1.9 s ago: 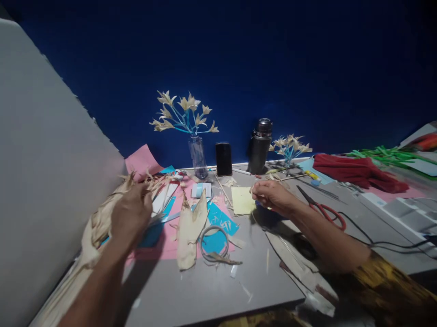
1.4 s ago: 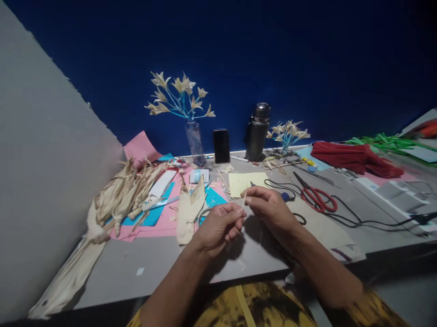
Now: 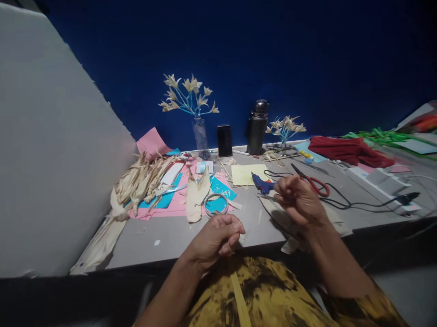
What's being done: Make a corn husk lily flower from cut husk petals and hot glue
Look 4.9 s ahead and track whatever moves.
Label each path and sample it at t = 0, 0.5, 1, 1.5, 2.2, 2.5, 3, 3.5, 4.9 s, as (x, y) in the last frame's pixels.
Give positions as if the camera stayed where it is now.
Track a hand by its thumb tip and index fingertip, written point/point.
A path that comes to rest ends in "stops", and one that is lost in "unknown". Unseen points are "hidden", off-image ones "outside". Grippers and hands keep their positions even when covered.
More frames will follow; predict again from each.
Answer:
thin corn husk strip: (242, 238) (249, 189) (246, 172) (240, 185) (230, 175) (232, 179) (236, 176) (233, 176) (232, 178)
left hand: (244, 223)/(242, 232) (247, 203)/(247, 212) (247, 188)/(245, 198) (238, 172)/(234, 176) (217, 163)/(219, 170) (230, 175)/(227, 183) (234, 177)/(236, 180) (230, 177)/(235, 178) (230, 177)/(230, 180)
right hand: (289, 177)/(287, 193) (243, 189)/(248, 199) (241, 167)/(251, 179) (231, 184)/(242, 186) (239, 180)/(241, 184) (239, 179)/(240, 182) (234, 175)/(237, 181) (234, 174)/(237, 182) (232, 178)/(232, 183)

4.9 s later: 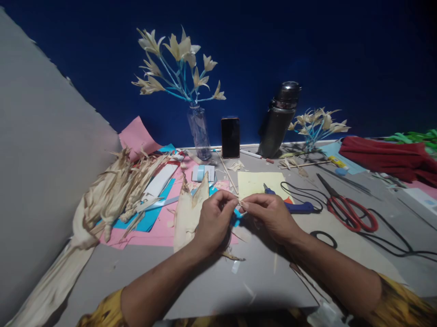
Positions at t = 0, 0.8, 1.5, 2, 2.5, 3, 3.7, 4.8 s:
left hand: (237, 201)/(237, 205) (237, 209)/(239, 213) (235, 198)/(231, 200) (243, 210)/(246, 199) (244, 209)/(250, 208) (240, 205)/(242, 203) (241, 207)/(242, 209) (244, 206)/(243, 203)
right hand: (241, 205)/(240, 210) (234, 210)/(238, 213) (239, 207)/(241, 212) (241, 207)/(245, 215) (242, 209)/(248, 218) (246, 205)/(250, 211) (246, 206)/(250, 213) (240, 206)/(246, 216)

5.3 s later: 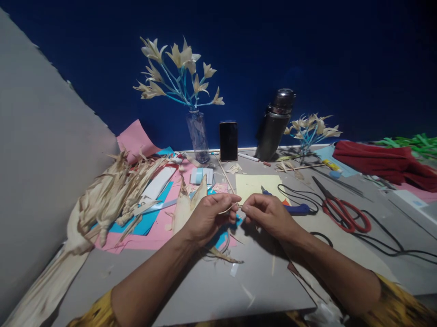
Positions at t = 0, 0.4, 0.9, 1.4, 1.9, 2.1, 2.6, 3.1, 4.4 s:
left hand: (236, 200)/(240, 200) (245, 214)/(245, 208) (244, 211)/(240, 209) (240, 207)/(236, 206) (243, 209)/(241, 210) (242, 209)/(236, 212) (243, 208)/(242, 210) (242, 206)/(240, 210) (239, 203)/(232, 207)
right hand: (243, 208)/(247, 216) (242, 210)/(246, 218) (240, 213)/(243, 220) (237, 216)/(237, 223) (239, 213)/(240, 225) (239, 215)/(237, 220) (237, 213)/(237, 223) (236, 215)/(240, 221) (242, 212)/(238, 216)

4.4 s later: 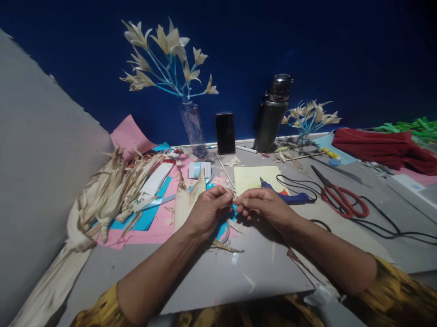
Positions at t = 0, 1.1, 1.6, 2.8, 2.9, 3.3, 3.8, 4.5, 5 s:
thin corn husk strip: (235, 200) (240, 198) (239, 201) (243, 200) (243, 200) (217, 193) (200, 183) (199, 194) (198, 198)
thin tape roll: (221, 233) (221, 233) (221, 233) (221, 233) (221, 233) (221, 233) (221, 233) (219, 236) (241, 246)
brownish corn husk scrap: (226, 247) (226, 247) (226, 247) (226, 247) (226, 247) (226, 247) (226, 247) (236, 246) (255, 247)
left hand: (236, 194)/(229, 199) (241, 201)/(236, 208) (239, 201)/(232, 205) (247, 208)/(244, 209) (247, 207)/(242, 209) (222, 182)/(218, 186) (203, 173)/(200, 174) (199, 185)/(196, 187) (200, 187)/(196, 191)
right hand: (240, 204)/(236, 207) (244, 200)/(245, 212) (243, 201)/(242, 206) (242, 200)/(247, 204) (242, 200)/(247, 204) (267, 185)/(261, 195) (272, 201)/(271, 204) (225, 216)/(232, 218) (234, 221)/(241, 221)

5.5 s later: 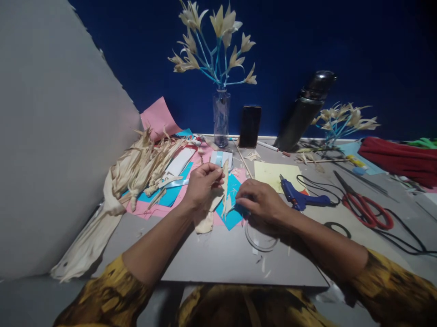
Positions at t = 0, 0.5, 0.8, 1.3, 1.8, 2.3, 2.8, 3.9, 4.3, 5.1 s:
thin corn husk strip: (225, 186) (230, 202) (237, 200) (234, 207) (234, 212) (234, 214) (231, 214) (237, 228) stops
cut corn husk petal: hidden hidden hidden (242, 206) (242, 206) (242, 206) (240, 200) (246, 192) (231, 177) (238, 182)
cut corn husk petal: hidden hidden hidden (229, 216) (229, 216) (229, 216) (229, 216) (233, 217) (234, 218) (246, 179)
left hand: (225, 172)/(221, 176) (232, 180)/(229, 184) (227, 183)/(227, 187) (228, 180)/(226, 184) (238, 190)/(232, 194) (236, 191)/(231, 193) (237, 190)/(233, 193) (244, 195)/(239, 195) (234, 180)/(229, 184) (237, 183)/(234, 185)
right hand: (239, 201)/(238, 204) (238, 209)/(238, 210) (240, 202)/(240, 205) (250, 192)/(248, 195) (258, 188)/(253, 185) (251, 202)/(250, 204) (249, 199)/(249, 202) (247, 196)/(249, 199) (238, 214)/(235, 213) (258, 186)/(252, 188)

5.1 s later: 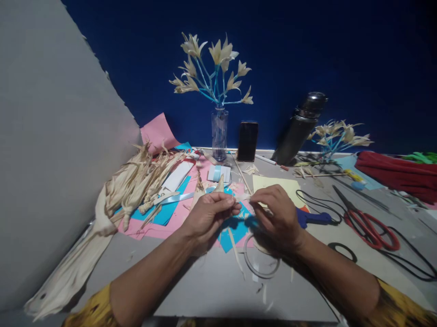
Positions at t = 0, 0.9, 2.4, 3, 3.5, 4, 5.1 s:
cut corn husk petal: (237, 201) (239, 201) (243, 209) (244, 208) (244, 201) stops
cut corn husk petal: (245, 198) (252, 194) (247, 207) (246, 205) (248, 198) stops
left hand: (236, 201)/(233, 203) (238, 200)/(235, 203) (244, 206)/(237, 208) (246, 205)/(237, 211) (244, 203)/(236, 207) (243, 202)/(237, 207) (244, 205)/(237, 211)
right hand: (257, 204)/(251, 206) (257, 193)/(259, 197) (248, 203)/(252, 205) (248, 203)/(247, 194) (242, 205)/(249, 212) (242, 203)/(247, 209) (244, 204)/(251, 211)

